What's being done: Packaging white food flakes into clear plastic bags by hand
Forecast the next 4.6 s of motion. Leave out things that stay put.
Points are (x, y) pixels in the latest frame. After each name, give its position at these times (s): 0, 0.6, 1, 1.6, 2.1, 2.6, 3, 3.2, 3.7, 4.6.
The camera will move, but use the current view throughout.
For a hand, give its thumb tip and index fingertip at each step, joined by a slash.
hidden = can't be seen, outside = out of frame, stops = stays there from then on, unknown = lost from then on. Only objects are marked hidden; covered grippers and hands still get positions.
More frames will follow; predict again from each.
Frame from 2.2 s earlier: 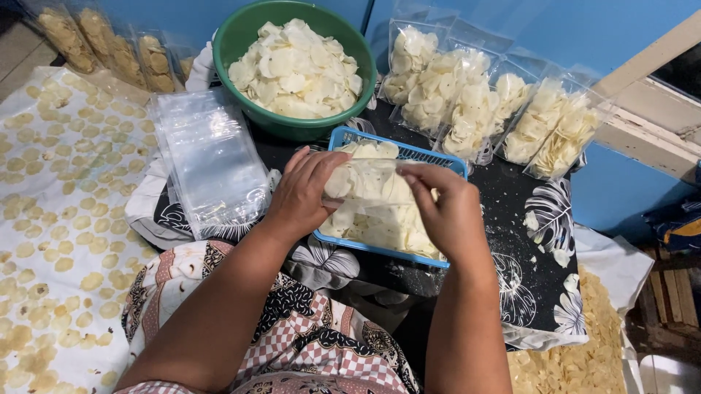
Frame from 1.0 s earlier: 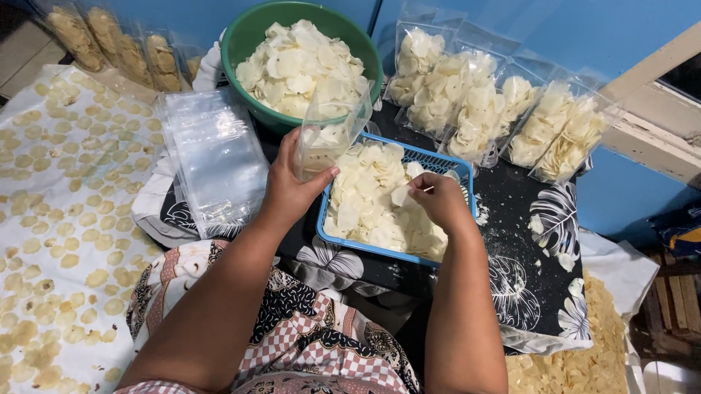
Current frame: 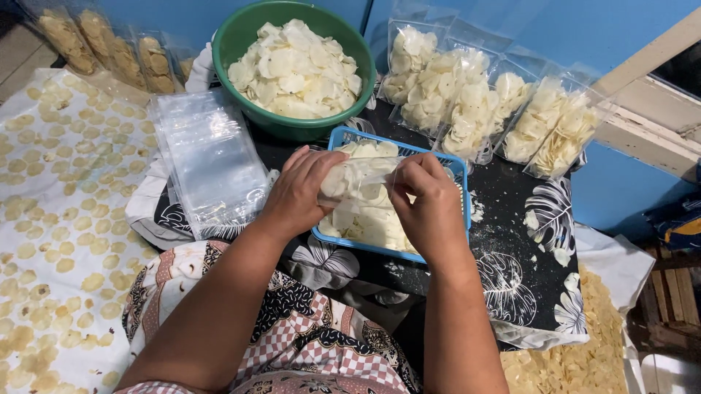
clear plastic bag of flakes: (361, 181) (362, 185) (363, 188) (354, 162) (333, 141) (342, 148) (357, 166) (364, 173) (366, 185) (364, 188)
white food flake: hidden hidden hidden hidden hidden hidden (440, 146) (410, 166) (381, 188) hidden
left hand: (340, 198)/(348, 153) (338, 198)/(348, 156) (342, 204)/(354, 161) (338, 188)/(331, 141) (332, 178)/(308, 135) (336, 184)/(315, 139) (341, 188)/(334, 144) (342, 194)/(339, 148) (345, 201)/(350, 156) (340, 202)/(352, 159)
right hand: (392, 181)/(395, 187) (382, 199)/(372, 198) (390, 202)/(373, 195) (435, 178)/(424, 167) (409, 188)/(406, 151) (408, 194)/(397, 178) (448, 156)/(453, 146) (420, 173)/(412, 154) (394, 193)/(392, 180) (391, 202)/(377, 182)

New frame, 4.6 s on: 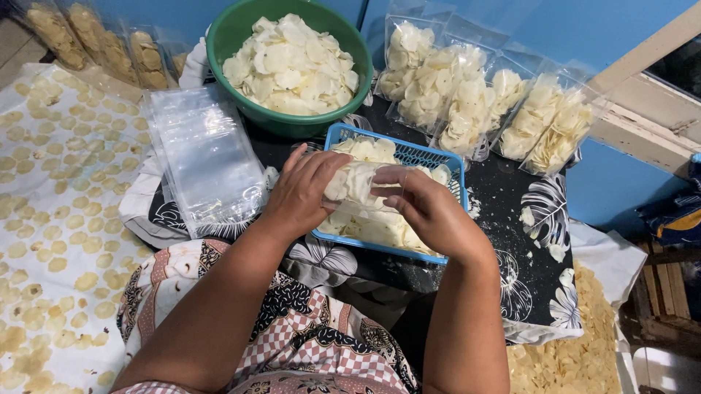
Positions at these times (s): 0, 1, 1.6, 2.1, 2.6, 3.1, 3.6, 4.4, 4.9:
clear plastic bag of flakes: (363, 185) (349, 155) (352, 158) (364, 173) (365, 182) (366, 184) (351, 157) (329, 137) (345, 148)
white food flake: hidden hidden hidden (427, 160) (371, 190) hidden hidden hidden hidden
left hand: (337, 199)/(350, 156) (334, 181)/(324, 136) (341, 186)/(327, 140) (340, 194)/(341, 146) (345, 199)/(350, 152) (344, 201)/(353, 156) (333, 182)/(326, 135) (335, 178)/(306, 130) (339, 185)/(320, 138)
right hand: (390, 199)/(376, 179) (437, 168)/(435, 161) (409, 189)/(408, 185) (441, 162)/(451, 152) (388, 199)/(384, 194) (391, 203)/(375, 196) (438, 168)/(424, 157) (418, 180)/(412, 165) (425, 172)/(423, 168)

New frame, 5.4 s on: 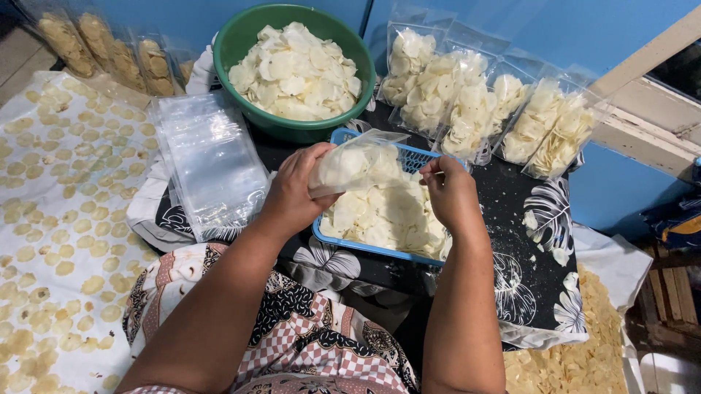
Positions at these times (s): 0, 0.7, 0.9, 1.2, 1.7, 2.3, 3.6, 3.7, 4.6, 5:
clear plastic bag of flakes: (355, 164) (355, 165) (355, 165) (356, 167) (368, 184) (365, 189) (327, 137) (318, 132) (363, 179) (366, 185)
white food flake: hidden hidden hidden (414, 175) (390, 186) hidden hidden hidden hidden hidden
white food flake: hidden hidden hidden hidden hidden hidden hidden hidden (409, 180) (376, 185)
left hand: (341, 192)/(330, 148) (339, 192)/(329, 147) (340, 191)/(330, 148) (338, 192)/(330, 148) (347, 204)/(352, 156) (345, 207)/(356, 162) (330, 176)/(302, 129) (333, 173)/(300, 128) (338, 191)/(341, 150) (343, 194)/(346, 155)
right hand: (428, 178)/(423, 176) (388, 216)/(386, 210) (398, 203)/(397, 204) (421, 179)/(422, 161) (406, 190)/(409, 176) (398, 208)/(374, 207) (391, 215)/(387, 196) (383, 223)/(380, 203) (427, 179)/(430, 168) (389, 187)/(399, 185)

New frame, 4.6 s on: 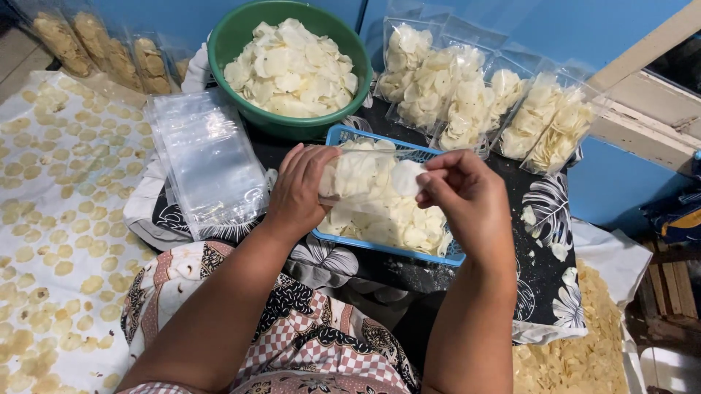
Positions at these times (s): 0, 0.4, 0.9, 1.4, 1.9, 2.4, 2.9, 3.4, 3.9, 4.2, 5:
clear plastic bag of flakes: (361, 176) (365, 183) (360, 176) (326, 141) (328, 142) (359, 172) (360, 178) (361, 179) (361, 176) (352, 166) (312, 147)
white food flake: (407, 177) (374, 183) hidden hidden hidden hidden hidden hidden hidden hidden hidden
white food flake: hidden hidden hidden hidden (401, 163) (384, 167) hidden hidden hidden hidden hidden
left hand: (336, 189)/(339, 148) (341, 192)/(344, 153) (342, 191)/(342, 148) (328, 178)/(302, 138) (329, 180)/(304, 138) (340, 193)/(339, 153) (338, 194)/(340, 152) (337, 192)/(342, 151) (336, 196)/(338, 150) (332, 183)/(326, 139) (338, 188)/(308, 141)
right hand: (425, 177)/(429, 165) (387, 185)/(397, 183) (406, 181)/(388, 166) (403, 187)/(395, 174) (405, 168)/(408, 163) (396, 168)/(404, 165) (388, 173)/(388, 164) (389, 173)/(386, 169) (404, 165)/(397, 166) (423, 153)/(405, 151) (372, 168)/(348, 147)

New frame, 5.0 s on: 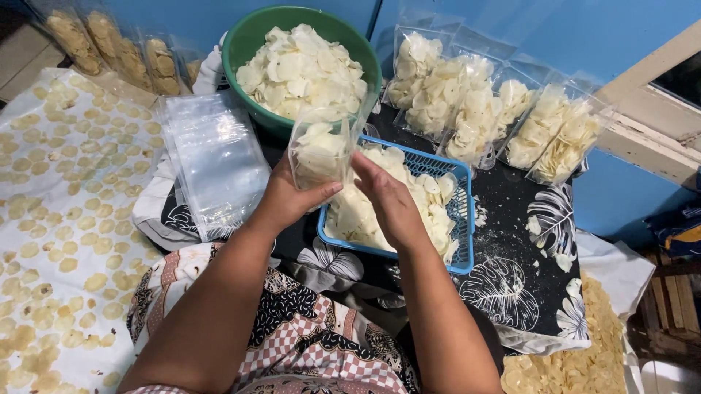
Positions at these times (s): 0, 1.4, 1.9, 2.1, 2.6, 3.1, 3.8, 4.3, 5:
clear plastic bag of flakes: (322, 149) (348, 160) (328, 153) (307, 138) (328, 147) (360, 174) (376, 199) (374, 189) (348, 150)
left hand: (347, 190)/(318, 142) (352, 200)/(336, 159) (350, 189)/(316, 139) (337, 172)/(298, 128) (342, 183)/(306, 129) (348, 203)/(343, 151) (363, 205)/(368, 166) (357, 208)/(358, 159) (343, 182)/(321, 136)
right hand: (382, 171)/(358, 150) (394, 168)/(386, 143) (426, 154)/(407, 142) (375, 209)/(372, 181) (365, 201)/(363, 197) (452, 159)/(450, 151) (420, 191)/(417, 203) (430, 189)/(415, 171) (369, 215)/(364, 195)

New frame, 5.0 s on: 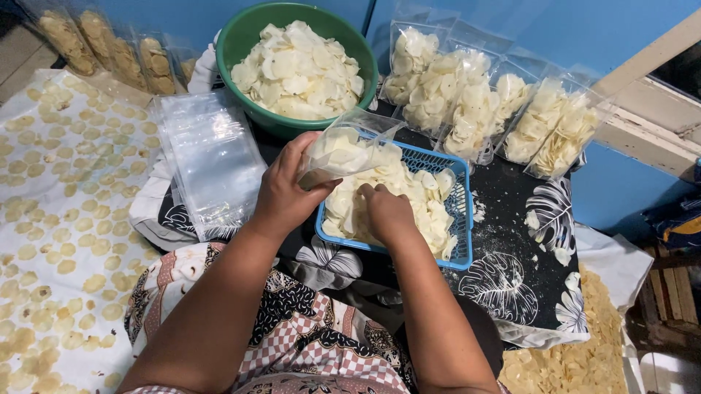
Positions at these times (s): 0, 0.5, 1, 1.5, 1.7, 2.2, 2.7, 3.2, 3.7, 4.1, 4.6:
clear plastic bag of flakes: (345, 149) (347, 150) (353, 157) (371, 182) (370, 186) (371, 195) (337, 147) (321, 131) (348, 159) (359, 171) (364, 177)
white food flake: hidden hidden (384, 201) (402, 177) (383, 178) hidden hidden hidden hidden hidden hidden
left hand: (341, 181)/(319, 135) (343, 181)/(320, 135) (343, 187)/(326, 140) (353, 196)/(352, 152) (356, 200)/(354, 157) (357, 201)/(359, 158) (338, 179)/(309, 128) (330, 176)/(294, 129) (328, 188)/(324, 141) (330, 186)/(340, 148) (358, 216)/(341, 152)
right hand: (368, 214)/(363, 194) (371, 207)/(366, 199) (389, 197)/(388, 191) (416, 183)/(415, 186) (401, 175)/(399, 189) (413, 204)/(379, 188) (451, 162)/(442, 152) (363, 209)/(364, 191) (425, 159)/(428, 154) (386, 167)/(370, 163) (393, 189)/(395, 147)

